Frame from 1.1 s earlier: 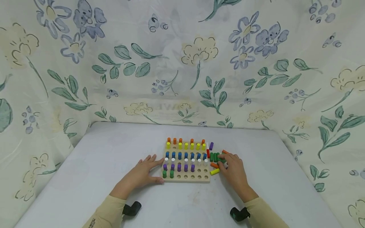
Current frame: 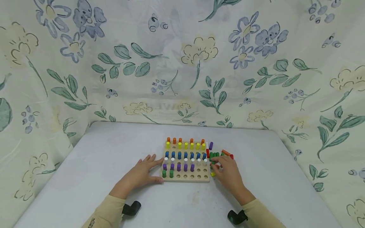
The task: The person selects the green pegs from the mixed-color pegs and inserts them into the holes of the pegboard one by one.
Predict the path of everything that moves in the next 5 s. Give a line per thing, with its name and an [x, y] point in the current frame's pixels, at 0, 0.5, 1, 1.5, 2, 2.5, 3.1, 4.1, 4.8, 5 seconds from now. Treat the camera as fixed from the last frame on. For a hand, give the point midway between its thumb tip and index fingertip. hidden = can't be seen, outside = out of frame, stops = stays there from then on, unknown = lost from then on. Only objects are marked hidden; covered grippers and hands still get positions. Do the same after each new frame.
green peg: [213, 163] [210, 164] [207, 165] [204, 167] [200, 169] [194, 170] [188, 171] [180, 173] stops
right hand: [202, 163] [198, 164] [195, 165] [191, 167] [187, 168] [183, 169] [176, 170] [169, 171] stops

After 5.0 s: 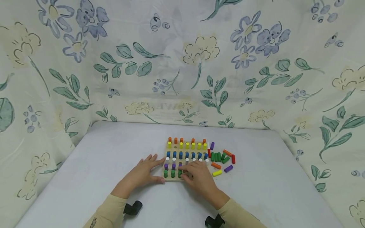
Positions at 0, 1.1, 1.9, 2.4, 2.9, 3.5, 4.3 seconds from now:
right hand: [171, 171] [179, 170] [183, 169] [188, 167] [192, 166] [197, 165] [205, 160]

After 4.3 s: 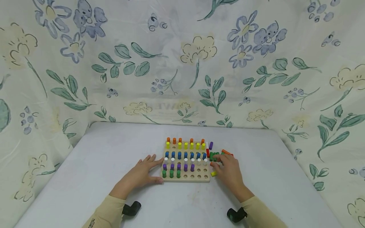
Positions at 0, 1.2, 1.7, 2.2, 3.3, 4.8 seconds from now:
green peg: [222, 156] [222, 156] [223, 155] [223, 157] [221, 158] [208, 166]
right hand: [204, 160] [211, 153] [211, 154] [212, 155] [209, 158] [196, 165]

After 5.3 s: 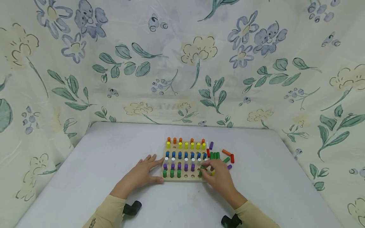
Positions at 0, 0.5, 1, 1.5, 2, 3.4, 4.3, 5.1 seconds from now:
green peg: [203, 167] [197, 169] [192, 170] [188, 171] [187, 172] stops
right hand: [191, 167] [185, 168] [180, 170] [178, 171] [177, 171] [180, 171] [190, 169] [199, 165]

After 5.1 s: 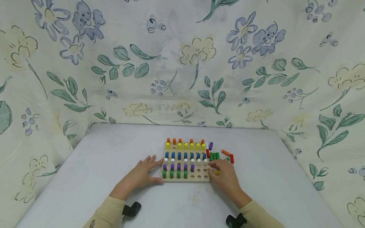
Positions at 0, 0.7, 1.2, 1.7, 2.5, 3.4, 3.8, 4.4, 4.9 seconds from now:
right hand: [198, 166] [204, 164] [209, 161] [214, 159] [213, 160] stops

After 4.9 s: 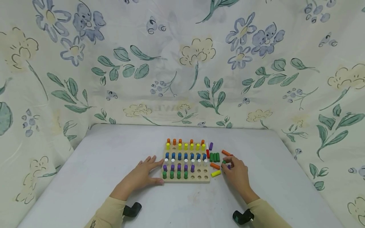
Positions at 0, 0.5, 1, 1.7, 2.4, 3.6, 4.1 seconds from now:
green peg: [224, 162] [225, 162] [223, 162] [218, 163] [212, 166] [201, 170] [195, 172]
right hand: [212, 162] [213, 161] [211, 161] [206, 163] [200, 165] [189, 170] [185, 172]

